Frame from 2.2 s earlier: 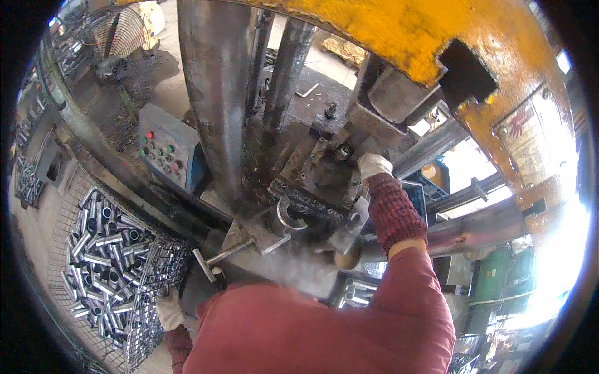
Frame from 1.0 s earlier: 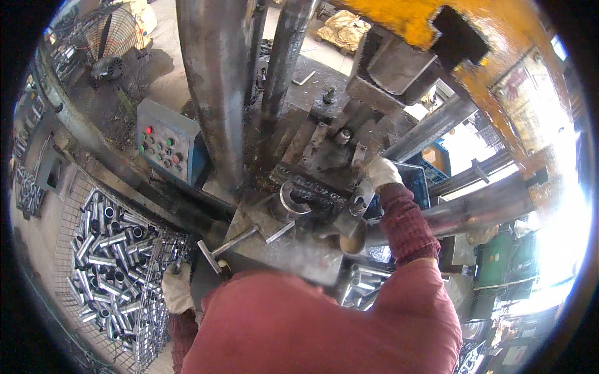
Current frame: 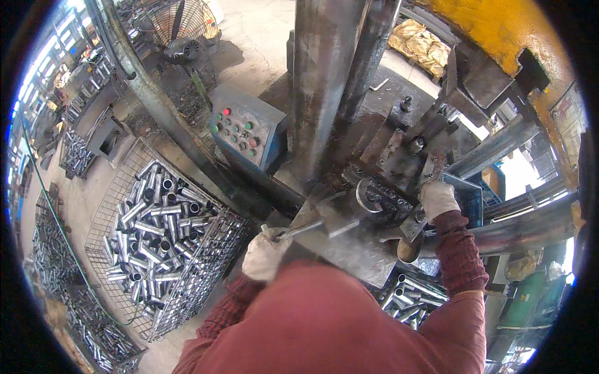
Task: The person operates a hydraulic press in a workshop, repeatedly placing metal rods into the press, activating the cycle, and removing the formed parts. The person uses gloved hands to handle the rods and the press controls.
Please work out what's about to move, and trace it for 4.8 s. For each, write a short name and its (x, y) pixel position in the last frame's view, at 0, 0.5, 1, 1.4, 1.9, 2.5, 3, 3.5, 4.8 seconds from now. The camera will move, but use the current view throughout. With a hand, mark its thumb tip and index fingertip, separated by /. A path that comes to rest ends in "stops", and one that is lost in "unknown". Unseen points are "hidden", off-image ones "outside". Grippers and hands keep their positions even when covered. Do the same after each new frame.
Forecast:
L-shaped steel hex key: hidden hidden hidden (320, 247) (454, 197) (439, 176) hidden hidden (434, 202)
left hand: (286, 239)/(282, 234) (276, 237)/(272, 234) (275, 230)/(274, 230) (316, 248)/(318, 239) (369, 238)/(368, 227) (391, 217)/(387, 206) (423, 197)/(430, 185) (414, 179)/(421, 171) (385, 193)/(389, 184)
right hand: (428, 197)/(428, 197) (429, 201)/(429, 200) (426, 203)/(429, 197) (317, 261)/(321, 232) (466, 196)/(469, 187) (436, 182)/(442, 178) (435, 165)/(438, 164) (433, 158)/(435, 154) (436, 213)/(436, 214)

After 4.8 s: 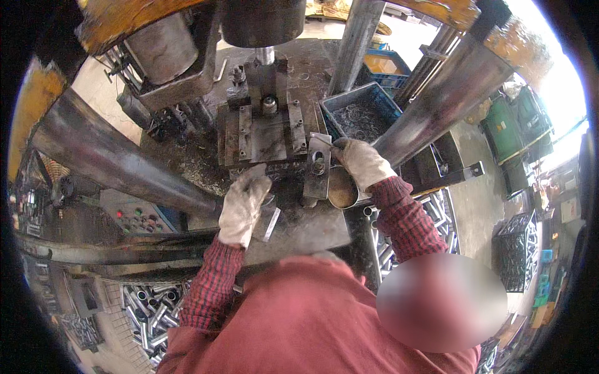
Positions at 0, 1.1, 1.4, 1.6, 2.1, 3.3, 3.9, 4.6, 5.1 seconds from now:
L-shaped steel hex key: (324, 142) (319, 139) (311, 137) (318, 142) (326, 157) (299, 152) (289, 136) (322, 208) (332, 163)
left hand: (258, 184)/(260, 170) (297, 171)/(302, 167) (294, 179)/(300, 174) (297, 180)/(299, 176) (299, 181)/(298, 177) (295, 165)/(289, 163) (285, 125)/(290, 121) (325, 165)/(332, 161) (327, 171)/(326, 164)
right hand: (333, 152)/(337, 150) (337, 134)/(337, 132) (317, 124)/(323, 105) (343, 162)/(347, 154) (339, 174)/(351, 176) (293, 211)/(289, 201) (328, 239)/(327, 235) (334, 203)/(326, 200) (341, 165)/(334, 139)

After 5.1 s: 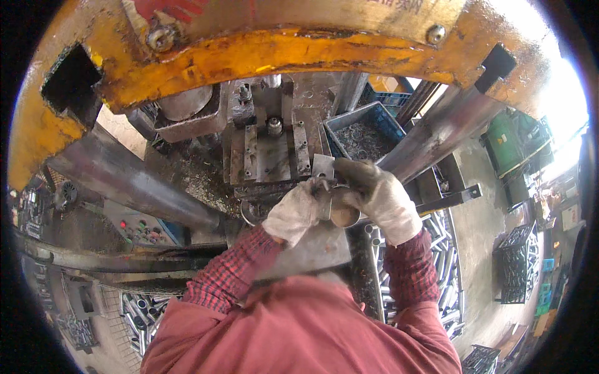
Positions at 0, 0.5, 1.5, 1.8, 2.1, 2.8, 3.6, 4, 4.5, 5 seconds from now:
L-shaped steel hex key: (335, 186) (308, 138) (306, 141) (316, 131) (312, 138) (320, 135) (315, 147) hidden hidden hidden
left hand: (330, 193)/(329, 186) (311, 147)/(314, 138) (311, 162)/(310, 156) (321, 158)/(314, 153) (318, 160)/(315, 155) (318, 148)/(315, 147) (306, 155)/(303, 146) (310, 149)/(309, 142) (311, 159)/(315, 151) (306, 123)/(296, 104)
right hand: (344, 189)/(338, 164) (330, 131)/(328, 128) (293, 118)/(292, 119) (303, 102)/(292, 100) (297, 113)/(299, 128) (326, 129)/(326, 121) (304, 149)/(292, 137) (295, 149)/(293, 134) (302, 136)/(297, 134) (296, 124)/(291, 120)

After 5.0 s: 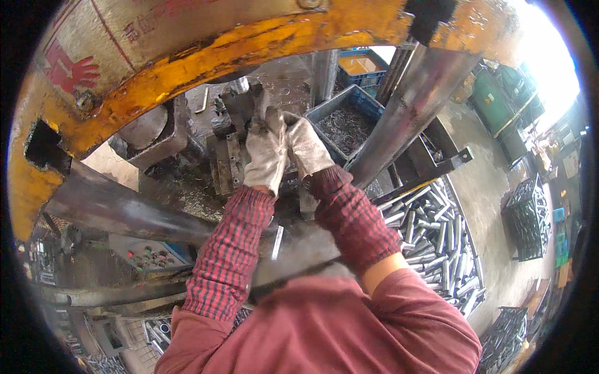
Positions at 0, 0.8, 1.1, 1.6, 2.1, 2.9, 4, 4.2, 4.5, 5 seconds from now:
L-shaped steel hex key: hidden (297, 145) (297, 141) (297, 135) (296, 129) (296, 129) (319, 147) (317, 146) (313, 145) hidden
left hand: (280, 121)/(267, 104) (283, 149)/(287, 136) (317, 152)/(311, 138) (311, 146)/(311, 133) (316, 150)/(317, 142) (322, 144)/(316, 133) (316, 142)/(317, 139) (314, 139)/(315, 130) (314, 141)/(313, 137) (311, 142)/(311, 130)
right hand: (270, 124)/(266, 121) (292, 119)/(284, 115) (283, 122)/(274, 109) (289, 133)/(276, 112) (319, 135)/(318, 124) (311, 138)/(306, 128) (298, 134)/(309, 132) (285, 141)/(299, 137) (288, 139)/(282, 131) (281, 122)/(285, 123)

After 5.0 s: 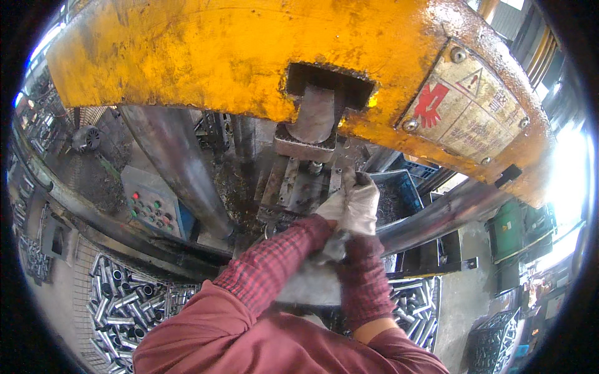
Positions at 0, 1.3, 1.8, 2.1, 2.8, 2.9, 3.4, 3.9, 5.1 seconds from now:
L-shaped steel hex key: hidden (321, 208) (311, 207) (315, 209) (322, 219) (323, 219) (315, 213) (313, 204) (335, 244)
left hand: (355, 201)/(359, 190) (302, 218)/(299, 214) (288, 215)/(290, 213) (295, 221)/(293, 220) (315, 246)/(310, 245) (322, 241)/(315, 246) (301, 231)/(297, 228) (296, 210)/(290, 207) (345, 249)/(345, 249)
right hand: (347, 173)/(347, 175) (359, 267)/(360, 262) (365, 309)/(364, 305) (367, 308)/(367, 303) (364, 306)/(365, 301) (364, 305)/(365, 300) (367, 302)/(367, 298) (369, 306)/(369, 301) (330, 274)/(339, 261)

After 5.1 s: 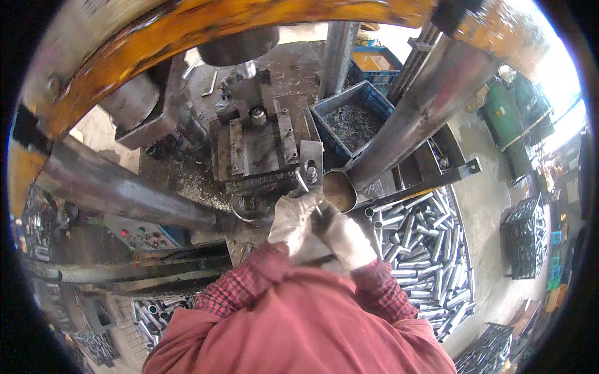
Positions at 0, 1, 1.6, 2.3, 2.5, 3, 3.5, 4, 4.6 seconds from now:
L-shaped steel hex key: (307, 192) (325, 115) (307, 118) (298, 125) (303, 136) (320, 160) (308, 155) (342, 167) (302, 131)
left hand: (318, 194)/(319, 193) (223, 266)/(224, 262) (215, 273)/(211, 269) (212, 279)/(210, 274) (212, 277)/(211, 273) (216, 261)/(215, 255) (216, 261)/(216, 256) (210, 276)/(209, 272) (206, 281)/(205, 277)
right hand: (315, 225)/(322, 207) (322, 132)/(320, 130) (315, 128)/(314, 124) (311, 129)/(310, 126) (309, 137)/(312, 130) (329, 168)/(332, 165) (315, 158)/(317, 153) (313, 152)/(321, 150) (304, 128)/(304, 121)

